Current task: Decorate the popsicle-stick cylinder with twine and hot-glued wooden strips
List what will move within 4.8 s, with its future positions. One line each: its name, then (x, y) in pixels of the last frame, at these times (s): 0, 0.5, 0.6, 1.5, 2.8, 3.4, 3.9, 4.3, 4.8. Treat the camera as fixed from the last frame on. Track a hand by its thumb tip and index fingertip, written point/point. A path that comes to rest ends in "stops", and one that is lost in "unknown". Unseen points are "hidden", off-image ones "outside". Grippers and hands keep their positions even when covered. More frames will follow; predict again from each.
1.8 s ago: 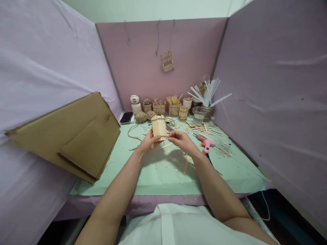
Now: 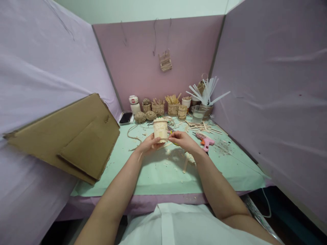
right hand: (167, 138)/(169, 140) (167, 138)/(171, 140) (167, 138)/(171, 140) (164, 140)/(171, 143) (167, 140)/(173, 143) (167, 140)/(176, 143) (168, 138)/(174, 143) (180, 131)/(181, 137) (171, 133)/(172, 136)

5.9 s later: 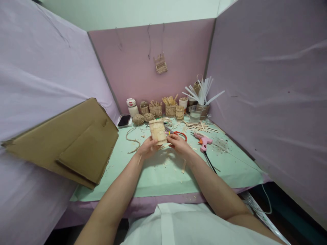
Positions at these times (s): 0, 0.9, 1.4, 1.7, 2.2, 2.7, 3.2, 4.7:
popsicle-stick cylinder: (158, 131) (159, 130) (154, 129) (156, 130) (156, 130) (156, 130) (155, 131) (151, 130)
pink hot glue gun: (203, 140) (203, 140) (203, 140) (203, 140) (203, 140) (203, 140) (203, 140) (205, 130)
left hand: (159, 140)/(164, 133) (165, 140)/(162, 131) (160, 138)/(159, 130) (164, 141)/(161, 130) (164, 140)/(161, 130) (163, 140)/(161, 131) (161, 139)/(160, 128) (153, 136)/(155, 129)
right hand: (165, 136)/(168, 140) (168, 137)/(169, 139) (170, 136)/(169, 134) (168, 136)/(167, 137) (167, 137)/(167, 137) (166, 136)/(166, 138) (166, 139)/(161, 136) (201, 137)/(207, 132)

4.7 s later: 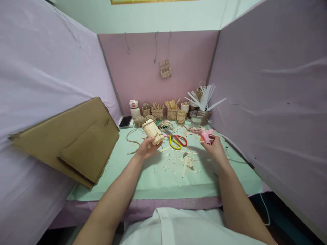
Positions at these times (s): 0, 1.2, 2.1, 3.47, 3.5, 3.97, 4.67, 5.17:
pink hot glue gun: (206, 135) (183, 142) (180, 143) (182, 142) (182, 142) (184, 142) (205, 145) (205, 148)
left hand: (155, 138)/(157, 131) (157, 139)/(158, 132) (159, 139)/(159, 129) (159, 139)/(159, 130) (159, 139)/(159, 130) (160, 139)/(157, 129) (159, 139)/(157, 129) (162, 141)/(160, 133)
right hand: (202, 142)/(207, 137) (179, 147)/(179, 148) (178, 149)/(176, 147) (180, 148)/(178, 144) (180, 148)/(178, 144) (183, 148)/(181, 145) (202, 145)/(205, 155) (176, 138)/(175, 139)

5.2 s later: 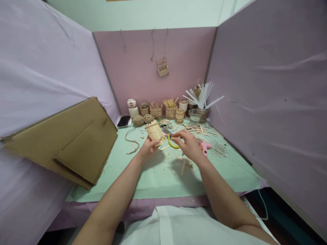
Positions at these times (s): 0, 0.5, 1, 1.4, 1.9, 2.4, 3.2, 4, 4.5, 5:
popsicle-stick cylinder: (155, 132) (155, 132) (155, 132) (156, 133) (155, 133) (155, 134) (160, 134) (155, 133) (150, 134) (152, 138)
left hand: (160, 140)/(159, 132) (161, 141)/(158, 131) (161, 141)/(159, 132) (161, 142)/(159, 132) (157, 140)/(160, 134) (157, 139)/(160, 133) (157, 134)/(164, 135) (158, 135)/(152, 129) (157, 139)/(147, 133) (156, 148)/(147, 137)
right hand: (174, 137)/(173, 138) (164, 137)/(164, 139) (166, 137)/(165, 139) (166, 138)/(165, 139) (165, 135)/(163, 136) (164, 138)/(160, 135) (169, 136)/(166, 136) (165, 141)/(168, 134) (166, 143)/(167, 138) (165, 143)/(166, 140)

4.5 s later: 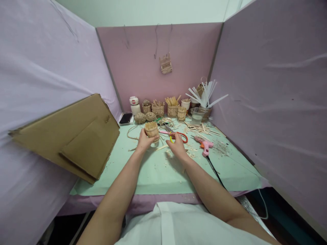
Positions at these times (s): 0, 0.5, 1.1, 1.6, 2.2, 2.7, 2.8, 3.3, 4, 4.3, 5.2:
popsicle-stick cylinder: (152, 131) (153, 136) (152, 137) (152, 137) (153, 135) (155, 134) (155, 134) (149, 140) (140, 144) (141, 142) (138, 135)
loose length of jute twine: hidden hidden hidden hidden hidden hidden hidden hidden (162, 105) (166, 78) (167, 75)
left hand: (159, 137)/(149, 130) (157, 145)/(148, 134) (157, 140)/(148, 124) (158, 137)/(149, 123) (148, 129)/(148, 123) (149, 130)/(150, 123) (152, 132)/(152, 125) (154, 145)/(149, 126) (147, 150)/(145, 131) (148, 146)/(145, 128) (143, 134)/(142, 126)
right hand: (168, 140)/(169, 136) (167, 141)/(168, 137) (164, 145)/(164, 140) (164, 145)/(164, 141) (157, 144)/(160, 135) (158, 142)/(160, 135) (158, 142)/(161, 135) (170, 127)/(170, 124) (155, 92)/(159, 95) (165, 58)/(166, 62) (159, 58)/(163, 66)

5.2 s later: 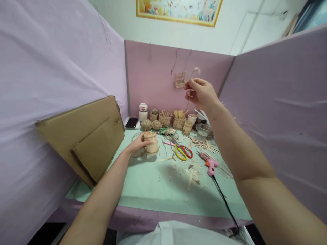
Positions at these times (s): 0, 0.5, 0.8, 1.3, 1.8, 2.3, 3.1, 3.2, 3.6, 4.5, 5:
popsicle-stick cylinder: (151, 143) (147, 137) (147, 138) (153, 145) (157, 149) (159, 150) stops
loose length of jute twine: (189, 92) (172, 93) (165, 61) (175, 137) (174, 136) (191, 140) (163, 173) (163, 176) (139, 186) (134, 180) (129, 178)
left hand: (153, 142)/(151, 134) (148, 133)/(145, 131) (148, 134)/(145, 131) (155, 148)/(154, 136) (159, 156)/(159, 142) (148, 134)/(148, 129) (163, 156)/(160, 159) (165, 163)/(162, 164) (158, 168)/(156, 168) (147, 160)/(145, 159) (148, 160)/(147, 160)
right hand: (186, 77)/(188, 84) (165, 78)/(167, 85) (163, 119)/(165, 117) (182, 144)/(180, 142) (180, 145)/(180, 145) (186, 122)/(192, 124) (165, 153)/(165, 151) (165, 158)/(165, 158) (161, 164)/(161, 168) (166, 161)/(167, 156) (156, 163)/(161, 144)

